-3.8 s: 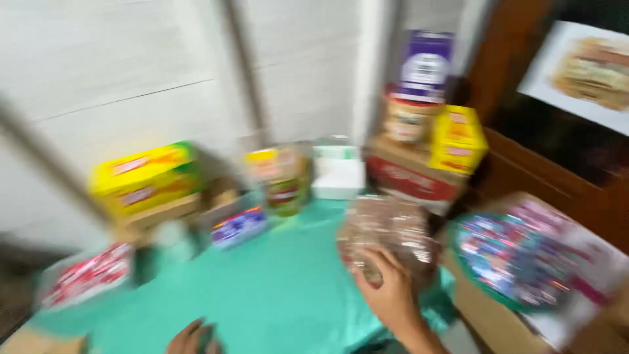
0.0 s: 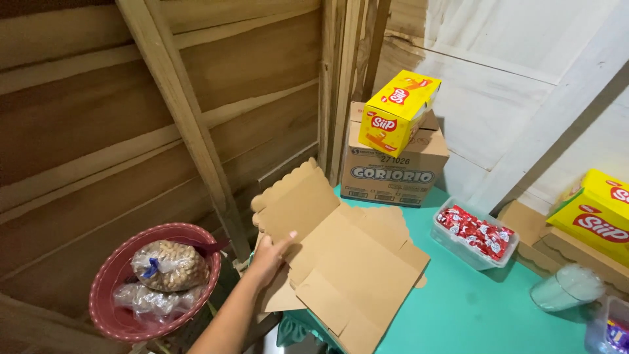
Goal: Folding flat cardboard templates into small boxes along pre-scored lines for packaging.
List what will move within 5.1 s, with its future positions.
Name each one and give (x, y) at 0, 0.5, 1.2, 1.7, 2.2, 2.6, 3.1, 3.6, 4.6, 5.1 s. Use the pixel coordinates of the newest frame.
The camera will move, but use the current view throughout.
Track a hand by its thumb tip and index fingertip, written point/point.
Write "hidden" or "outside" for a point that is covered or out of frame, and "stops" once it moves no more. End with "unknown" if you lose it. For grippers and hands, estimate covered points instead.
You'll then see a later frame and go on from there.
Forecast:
flat brown cardboard box template: (339, 254) (342, 263) (531, 322) outside outside outside outside outside outside outside
left hand: (306, 230)/(294, 230) (302, 250)/(300, 239) (511, 331)/(491, 292) (433, 325)/(447, 334) (438, 317)/(428, 323) (465, 319)/(453, 314) (454, 324)/(447, 321) (469, 319)/(465, 324) (458, 338)/(451, 326) (481, 353)/(492, 350)

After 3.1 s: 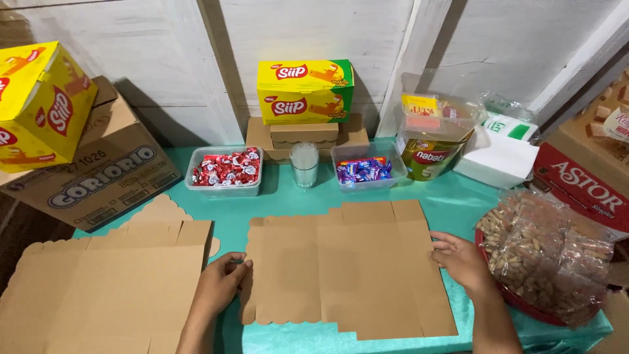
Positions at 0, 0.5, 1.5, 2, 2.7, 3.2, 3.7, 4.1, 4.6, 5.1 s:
flat brown cardboard box template: (346, 268) (346, 253) (351, 263) (342, 266) (342, 272) (341, 271) (342, 273) (344, 275) (341, 271) (341, 267)
left hand: (248, 261)/(248, 261) (247, 252)/(250, 256) (258, 268)/(252, 262) (269, 268)/(279, 256) (234, 333)/(250, 309) (243, 305)/(248, 309) (237, 297)/(242, 301) (240, 296)/(247, 290) (248, 295)/(259, 298) (272, 311)/(271, 305)
right hand: (429, 252)/(428, 234) (439, 236)/(440, 233) (431, 252)/(432, 251) (396, 245)/(395, 231) (256, 331)/(256, 307) (259, 307)/(255, 306) (264, 305)/(252, 302) (261, 315)/(251, 301) (324, 332)/(308, 298) (314, 308)/(314, 307)

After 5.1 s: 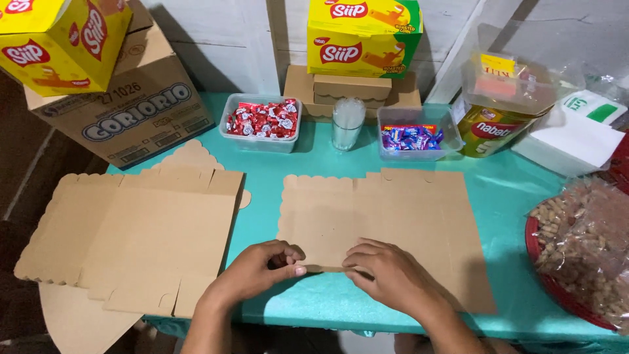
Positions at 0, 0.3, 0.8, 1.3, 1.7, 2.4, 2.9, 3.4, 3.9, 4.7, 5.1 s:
left hand: (304, 270)/(302, 264) (296, 253)/(293, 263) (285, 249)/(291, 252) (278, 253)/(289, 255) (288, 251)/(298, 248) (363, 263)/(367, 258) (353, 258)/(355, 268) (353, 253)/(353, 260) (351, 252)/(355, 251) (376, 277)/(372, 275) (412, 309)/(413, 276)
right hand: (348, 273)/(347, 272) (351, 258)/(348, 246) (327, 258)/(326, 259) (316, 262)/(296, 257) (377, 289)/(362, 265) (386, 296)/(384, 273) (391, 257)/(396, 256) (387, 253)/(388, 257) (360, 250)/(363, 257) (451, 277)/(465, 271) (455, 317)/(450, 278)

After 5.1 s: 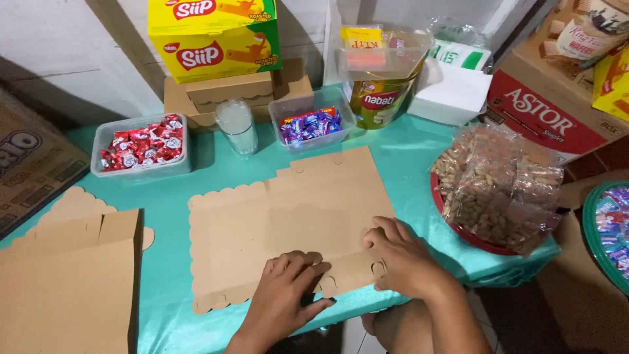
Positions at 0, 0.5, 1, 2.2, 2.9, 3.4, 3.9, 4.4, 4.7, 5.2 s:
flat brown cardboard box template: (295, 231) (299, 230) (297, 230) (296, 232) (298, 233) (310, 235) (309, 235) (305, 236) (307, 236) (300, 239)
left hand: (334, 300)/(329, 267) (319, 260)/(326, 237) (314, 259)/(315, 240) (311, 256)/(304, 230) (318, 267)/(329, 268) (377, 251)/(389, 243) (386, 270)/(395, 251) (397, 287)/(394, 249) (392, 255)/(389, 244) (377, 240)/(373, 224)
right hand: (384, 290)/(372, 254) (366, 232)/(372, 238) (366, 227)/(369, 212) (320, 224)/(332, 217) (400, 238)/(410, 242) (412, 231)/(420, 242) (418, 218)/(411, 223) (412, 240)/(406, 228) (415, 224)/(405, 223) (397, 216)/(399, 223)

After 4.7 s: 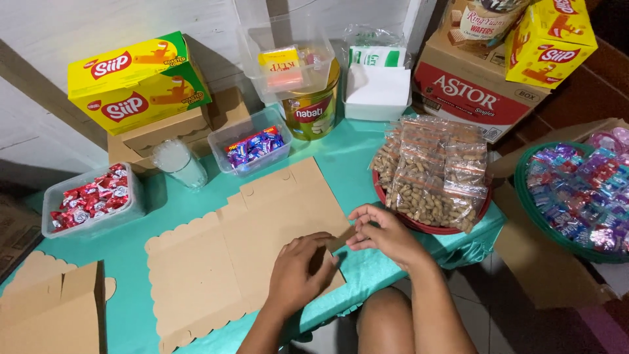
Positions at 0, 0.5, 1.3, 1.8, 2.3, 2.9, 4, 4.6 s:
flat brown cardboard box template: (253, 255) (251, 259) (251, 255) (250, 255) (249, 256) (249, 261) (237, 252) (233, 254)
left hand: (333, 257)/(333, 246) (323, 244)/(320, 230) (319, 247)/(317, 227) (318, 248)/(312, 223) (329, 254)/(324, 237) (281, 273)/(292, 258) (128, 268)/(129, 249) (126, 272)/(135, 268)
right hand: (356, 222)/(348, 223) (343, 218)/(348, 224) (340, 229)/(343, 233) (325, 234)/(325, 237) (343, 238)/(341, 241) (347, 247)/(345, 247) (154, 250)/(150, 241) (157, 258)/(156, 261)

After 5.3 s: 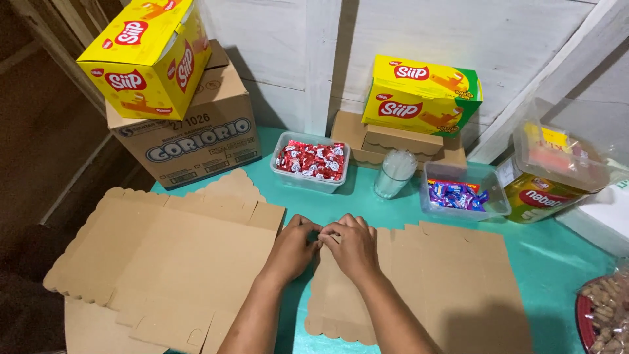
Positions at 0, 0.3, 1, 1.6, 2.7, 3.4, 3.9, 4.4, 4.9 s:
flat brown cardboard box template: (413, 285) (415, 287) (421, 289) (421, 293) (421, 293) (420, 295) (422, 292) (420, 290) (426, 292)
left hand: (317, 243)/(322, 231) (318, 244)/(321, 231) (337, 226)/(329, 221) (346, 235)/(346, 223) (340, 242)/(348, 232) (338, 238)/(346, 231) (406, 257)/(402, 269) (401, 242)/(404, 229) (408, 247)/(411, 249)
right hand: (324, 239)/(324, 237) (331, 245)/(330, 242) (379, 237)/(386, 221) (385, 241)/(383, 229) (362, 250)/(356, 251) (414, 245)/(407, 238) (426, 248)/(429, 220) (427, 251)/(429, 225) (429, 250)/(426, 247)

